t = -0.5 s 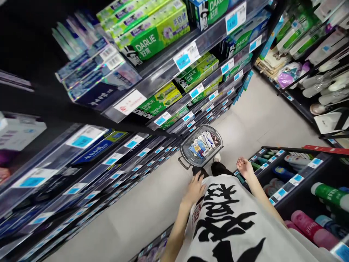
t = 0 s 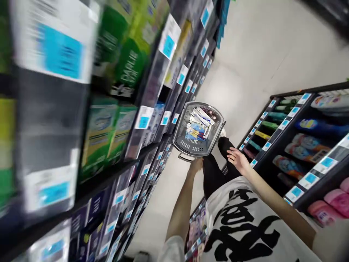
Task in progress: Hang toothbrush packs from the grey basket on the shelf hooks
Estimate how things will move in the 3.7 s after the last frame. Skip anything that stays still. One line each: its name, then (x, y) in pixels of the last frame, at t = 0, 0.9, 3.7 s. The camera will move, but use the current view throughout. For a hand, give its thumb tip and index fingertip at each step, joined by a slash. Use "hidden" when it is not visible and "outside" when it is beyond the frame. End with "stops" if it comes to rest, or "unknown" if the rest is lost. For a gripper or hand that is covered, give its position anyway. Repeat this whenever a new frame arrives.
right hand: (232, 153)/(231, 149) (209, 161)/(206, 164) outside

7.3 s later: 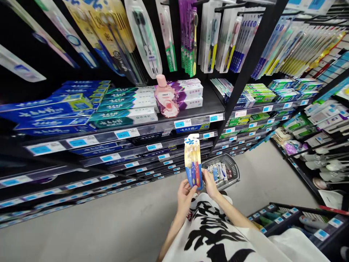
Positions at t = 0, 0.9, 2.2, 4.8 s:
yellow and blue toothbrush twin pack: (193, 163) (193, 166) (201, 165) (185, 198)
left hand: (196, 186)/(192, 180) (193, 182)/(194, 178) (199, 180)/(200, 177) (167, 191)/(169, 186)
right hand: (204, 169)/(195, 171) (197, 174)/(200, 173) (203, 168)/(202, 167) unknown

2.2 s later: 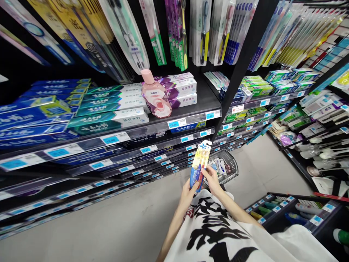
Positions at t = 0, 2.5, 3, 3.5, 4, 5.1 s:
yellow and blue toothbrush twin pack: (200, 165) (185, 201) (177, 211) (130, 178) (11, 124) (3, 40)
left hand: (199, 181)/(199, 177) (165, 196)/(167, 190) (147, 216)/(153, 205) (92, 182)/(93, 166) outside outside

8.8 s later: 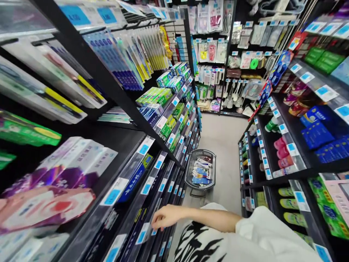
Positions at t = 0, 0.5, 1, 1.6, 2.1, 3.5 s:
right hand: (153, 229)/(154, 229) (165, 258)/(163, 257) (181, 247)/(177, 248) (224, 162)/(222, 163) unknown

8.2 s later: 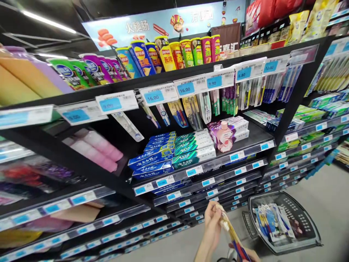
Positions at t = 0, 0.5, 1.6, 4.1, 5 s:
yellow and blue toothbrush twin pack: (233, 237) (234, 230) (207, 201) (180, 118) (182, 113)
left hand: (220, 207)/(219, 208) (215, 201)/(212, 198) (193, 181)/(190, 174) (182, 101)/(170, 96) (203, 190)/(196, 180)

